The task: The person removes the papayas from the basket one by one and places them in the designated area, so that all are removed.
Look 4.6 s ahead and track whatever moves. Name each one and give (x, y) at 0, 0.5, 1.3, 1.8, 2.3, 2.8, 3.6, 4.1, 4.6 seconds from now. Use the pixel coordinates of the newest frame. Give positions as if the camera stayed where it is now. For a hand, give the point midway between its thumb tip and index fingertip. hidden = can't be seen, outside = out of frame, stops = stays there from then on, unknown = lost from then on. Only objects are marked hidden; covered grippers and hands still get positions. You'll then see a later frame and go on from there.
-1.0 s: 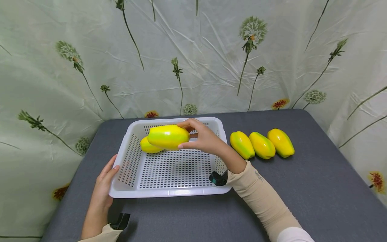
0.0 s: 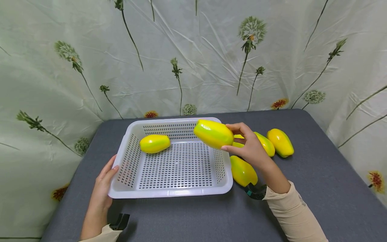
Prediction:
yellow-green papaya: (213, 134) (236, 143) (262, 160) (268, 168) (266, 169) (262, 171) stops
right hand: (223, 137) (245, 147) (271, 164) (276, 172) (273, 172) (276, 169) (274, 153) (259, 134) (218, 119)

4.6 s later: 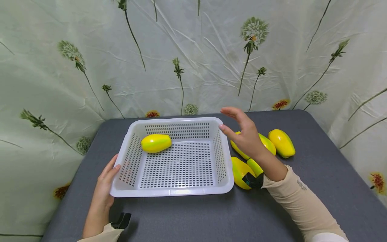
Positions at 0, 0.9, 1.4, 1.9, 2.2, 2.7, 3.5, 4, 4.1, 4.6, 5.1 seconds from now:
yellow-green papaya: (156, 143) (156, 143) (156, 143) (154, 143) (154, 143) (154, 141) (154, 133) (156, 131) (157, 131) (166, 128) (184, 125)
right hand: (220, 119) (159, 128) (155, 136) (154, 142) (155, 142) (154, 140) (157, 133) (161, 132) (162, 131) (172, 129) (190, 128)

